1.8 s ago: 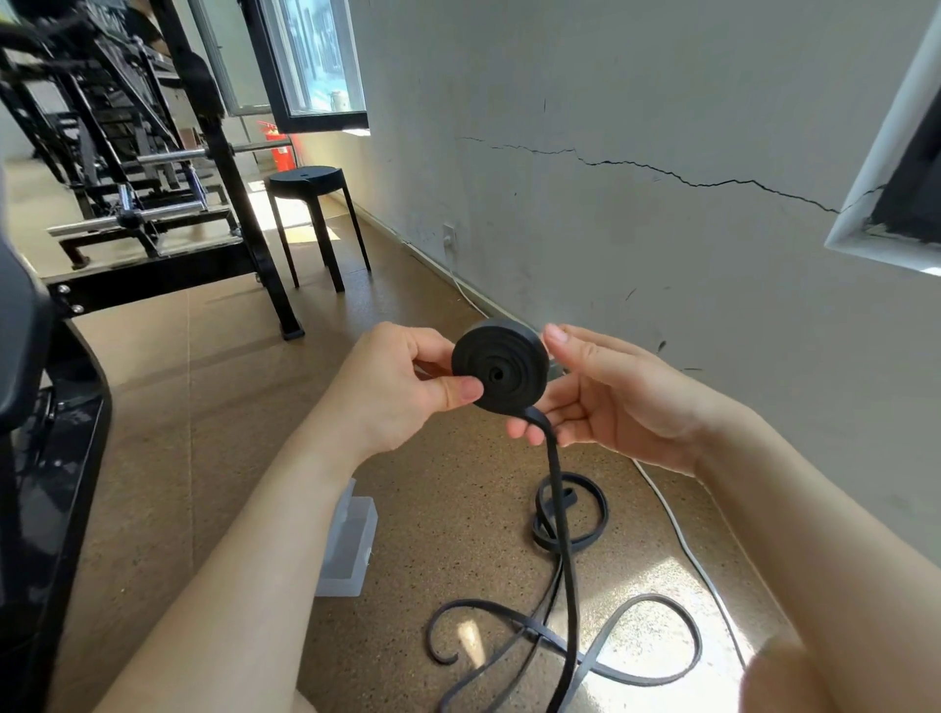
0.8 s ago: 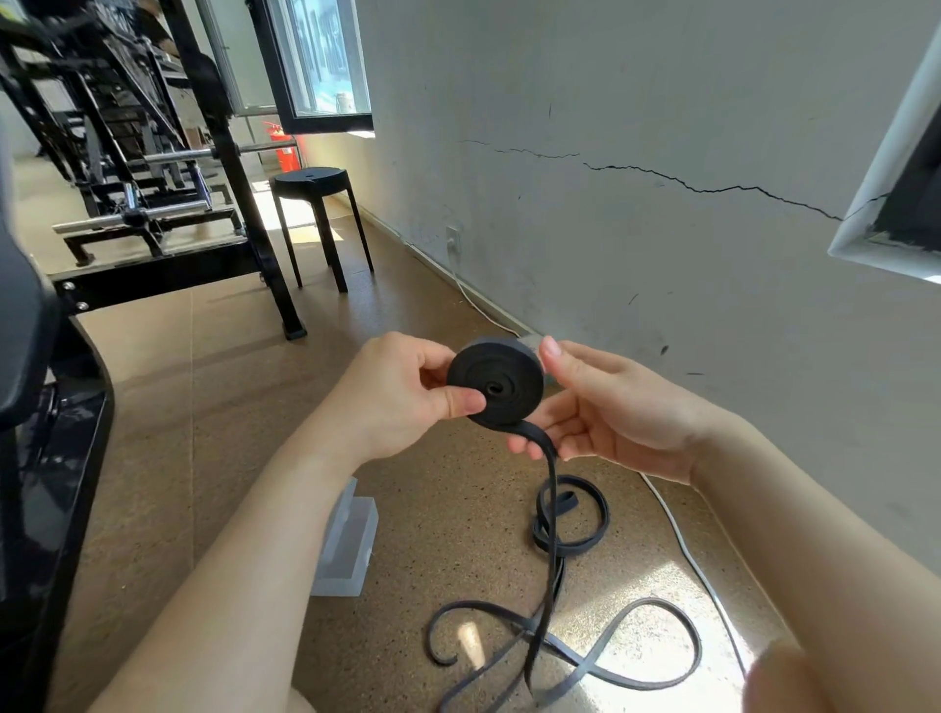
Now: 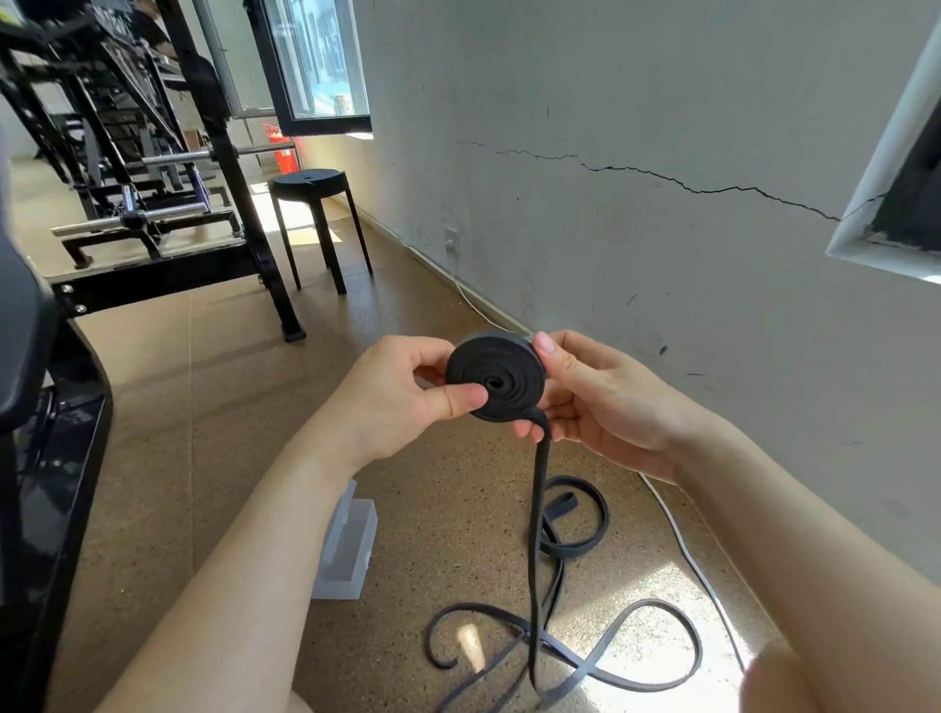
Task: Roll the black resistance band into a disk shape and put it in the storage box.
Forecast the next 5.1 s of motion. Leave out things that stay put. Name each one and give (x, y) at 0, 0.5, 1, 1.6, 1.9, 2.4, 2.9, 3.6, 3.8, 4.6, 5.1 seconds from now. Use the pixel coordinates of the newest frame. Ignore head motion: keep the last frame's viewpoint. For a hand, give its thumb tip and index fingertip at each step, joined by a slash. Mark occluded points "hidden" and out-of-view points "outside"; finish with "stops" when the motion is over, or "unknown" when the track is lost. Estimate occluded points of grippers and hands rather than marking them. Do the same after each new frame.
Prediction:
black resistance band: (496, 378) (510, 334) (496, 355) (504, 355) (510, 337) (494, 373) (506, 335) (478, 359) (486, 373) (485, 356) (479, 381)
left hand: (488, 392)/(489, 378) (492, 353)/(495, 347) (491, 369)/(491, 356) (500, 373)/(493, 358) (517, 380)/(515, 370) (474, 399)/(481, 372) (509, 372)/(509, 370) (474, 389)/(476, 366) (479, 400)/(478, 372) (472, 364)/(473, 357) (463, 387)/(465, 378)
right hand: (532, 341)/(514, 366) (556, 313)/(502, 338) (545, 322)/(503, 361) (546, 323)/(509, 347) (555, 313)/(503, 345) (535, 343)/(513, 370) (551, 316)/(506, 342) (528, 416)/(537, 357) (509, 411)/(519, 354) (522, 416)/(523, 349) (518, 422)/(514, 367)

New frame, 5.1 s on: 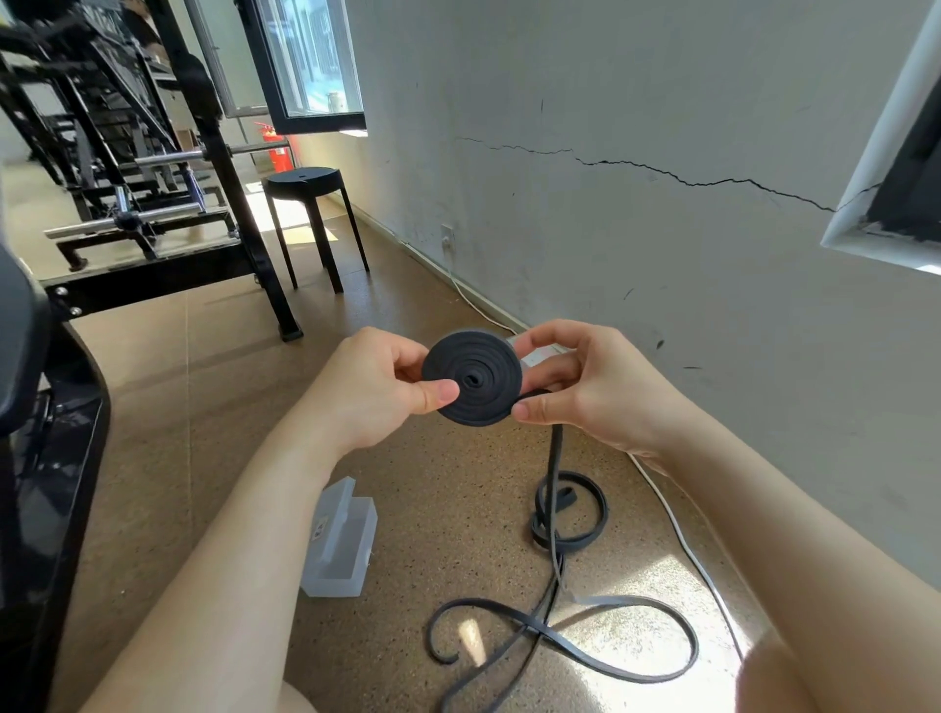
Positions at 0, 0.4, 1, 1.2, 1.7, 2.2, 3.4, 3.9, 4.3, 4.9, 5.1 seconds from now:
black resistance band: (472, 378) (495, 325) (496, 343) (506, 380) (498, 380) (508, 330) (488, 359) (488, 362) (508, 326) (499, 336) (489, 361)
left hand: (456, 384)/(458, 375) (489, 345)/(484, 354) (479, 370)/(479, 369) (486, 398)/(486, 385) (473, 392)/(479, 380) (495, 362)/(504, 361) (481, 386)/(482, 363) (480, 391)/(483, 366) (490, 351)/(496, 353) (501, 364)/(498, 363) (484, 387)/(479, 376)
right hand: (511, 418)/(507, 363) (516, 352)/(542, 322) (511, 403)/(512, 334) (511, 411)/(501, 383) (533, 347)/(494, 378) (557, 315)/(487, 350) (544, 344)/(513, 364) (531, 335)/(513, 362) (559, 311)/(504, 328) (551, 329)/(498, 348) (533, 345)/(515, 375)

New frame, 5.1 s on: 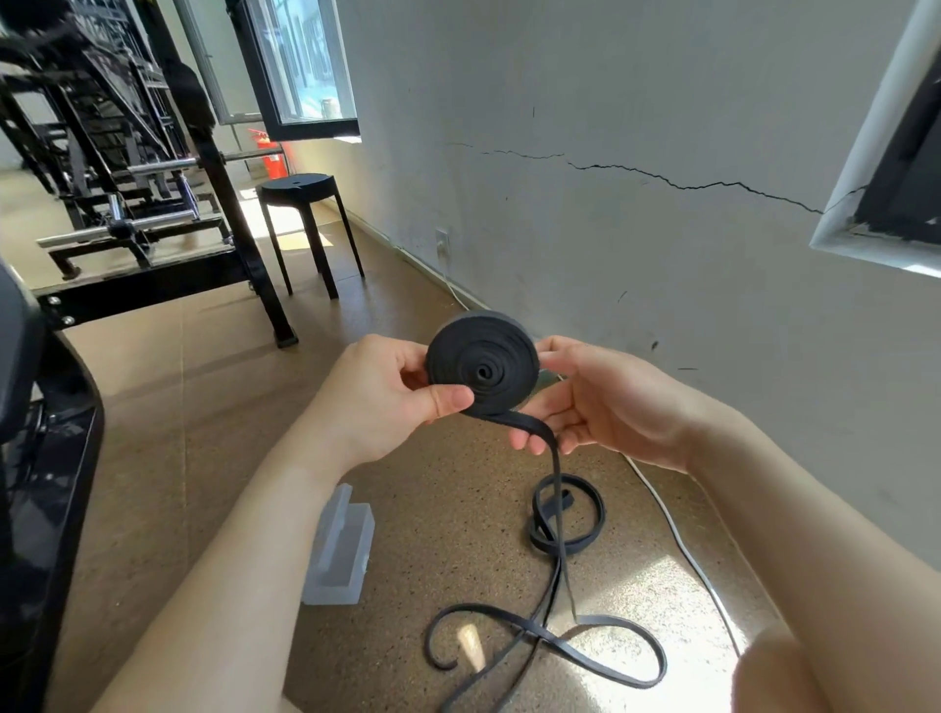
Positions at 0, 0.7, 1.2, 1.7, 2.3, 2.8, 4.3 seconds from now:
black resistance band: (482, 366) (475, 375) (501, 315) (501, 321) (489, 349) (496, 327) (493, 350)
left hand: (478, 392)/(473, 381) (461, 389)/(462, 366) (481, 354)/(494, 353) (494, 350)/(506, 365) (466, 366)/(479, 358) (483, 361)/(494, 371) (467, 369)/(476, 365)
right hand: (525, 350)/(509, 380) (510, 343)/(491, 373) (554, 305)/(484, 333) (545, 324)/(488, 343) (534, 330)/(491, 349) (555, 311)/(475, 353) (548, 319)/(497, 359)

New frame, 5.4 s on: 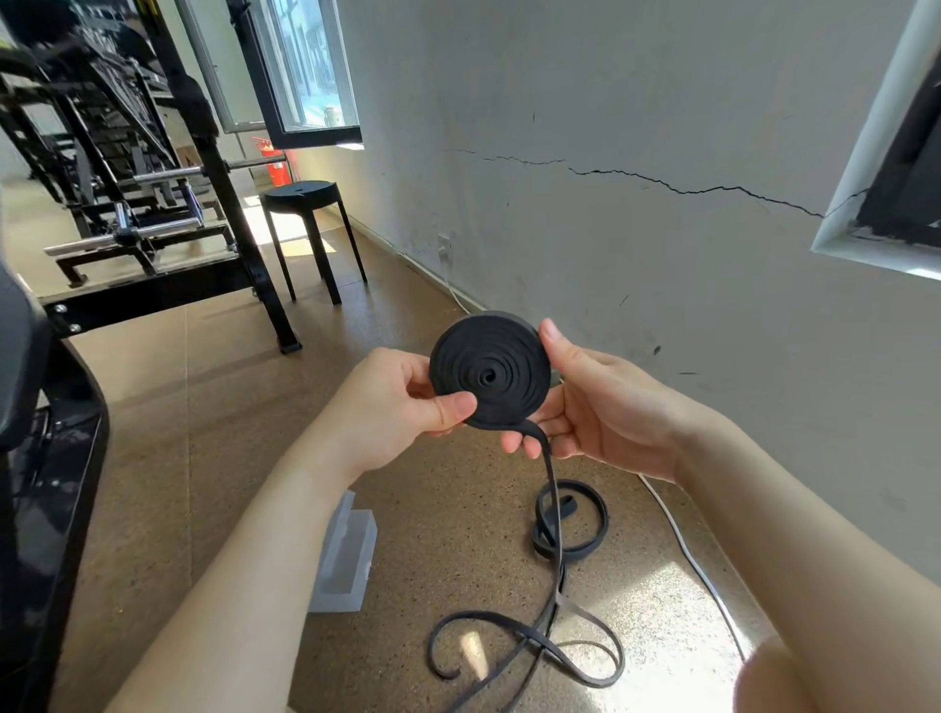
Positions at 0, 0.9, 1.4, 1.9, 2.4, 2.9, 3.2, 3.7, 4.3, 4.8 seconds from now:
black resistance band: (490, 372) (469, 364) (469, 368) (513, 349) (496, 413) (469, 406) (467, 405) (493, 414) (486, 425) (491, 413)
left hand: (476, 398)/(477, 394) (453, 378)/(451, 398) (449, 381)/(452, 389) (509, 404)/(523, 355) (489, 382)/(497, 374) (447, 361)/(460, 347) (443, 360)/(453, 345) (461, 386)/(482, 369) (465, 391)/(468, 373) (450, 399)/(457, 380)
right hand: (541, 321)/(483, 380) (481, 439)/(489, 296) (484, 415)/(493, 318) (532, 379)/(513, 349) (526, 418)/(532, 380) (502, 391)/(495, 370) (497, 387)/(502, 376) (516, 393)/(517, 389) (505, 410)/(504, 388) (513, 400)/(508, 377)

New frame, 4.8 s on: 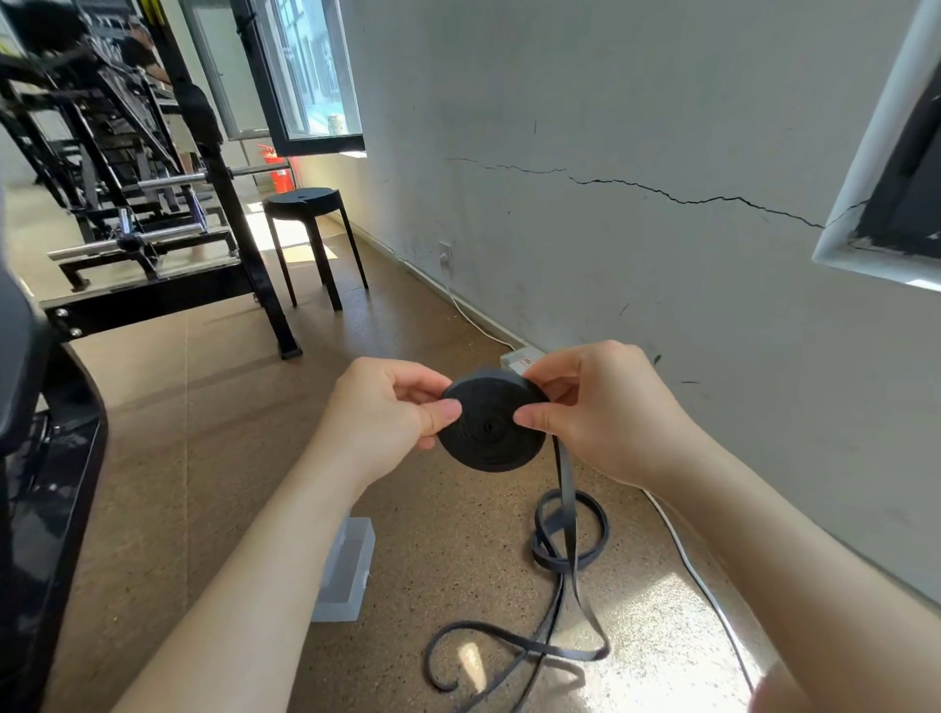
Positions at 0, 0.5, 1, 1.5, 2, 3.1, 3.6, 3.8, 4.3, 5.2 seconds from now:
black resistance band: (491, 422) (483, 411) (506, 444) (477, 414) (505, 428) (499, 445) (503, 433) (504, 451) (478, 413) (501, 443)
left hand: (450, 408)/(457, 388) (459, 399)/(465, 384) (503, 416)/(517, 393) (445, 388)/(449, 365) (473, 413)/(493, 388) (478, 414)/(497, 395) (468, 414)/(472, 396) (490, 430)/(501, 409) (442, 394)/(445, 368) (488, 411)/(503, 389)
right hand: (514, 409)/(508, 386) (513, 410)/(512, 379) (518, 425)/(506, 412) (512, 405)/(510, 379) (525, 409)/(495, 390) (503, 417)/(498, 354) (521, 403)/(528, 388) (516, 419)/(513, 406) (509, 406)/(516, 379) (515, 419)/(501, 386)

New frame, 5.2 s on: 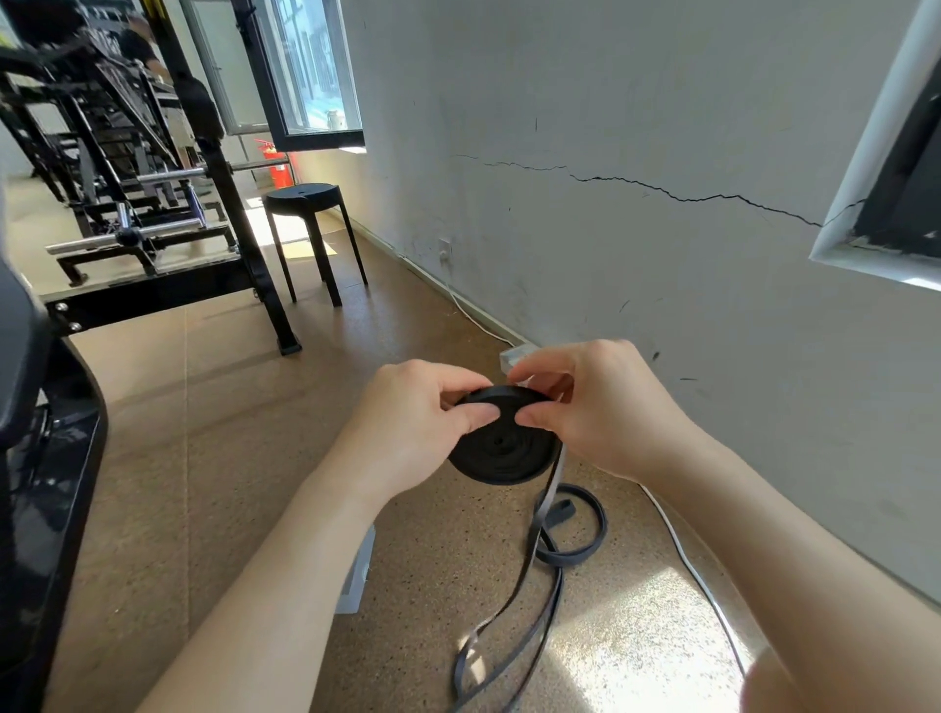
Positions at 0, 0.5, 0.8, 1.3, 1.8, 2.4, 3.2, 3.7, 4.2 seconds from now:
black resistance band: (503, 435) (496, 410) (493, 400) (509, 454) (504, 416) (509, 434) (499, 451) (488, 419) (508, 437)
left hand: (490, 404)/(505, 382) (463, 381)/(467, 360) (454, 374)/(454, 355) (501, 409)/(517, 388) (469, 381)/(478, 357) (494, 396)/(512, 361) (487, 416)/(507, 405) (458, 380)/(469, 358) (470, 431)/(485, 420)
right hand: (516, 412)/(503, 380) (512, 391)/(519, 364) (526, 388)/(518, 348) (515, 424)/(514, 378) (524, 382)/(527, 367) (519, 406)/(497, 355) (497, 427)/(502, 379) (506, 392)/(514, 372) (517, 418)/(501, 363)

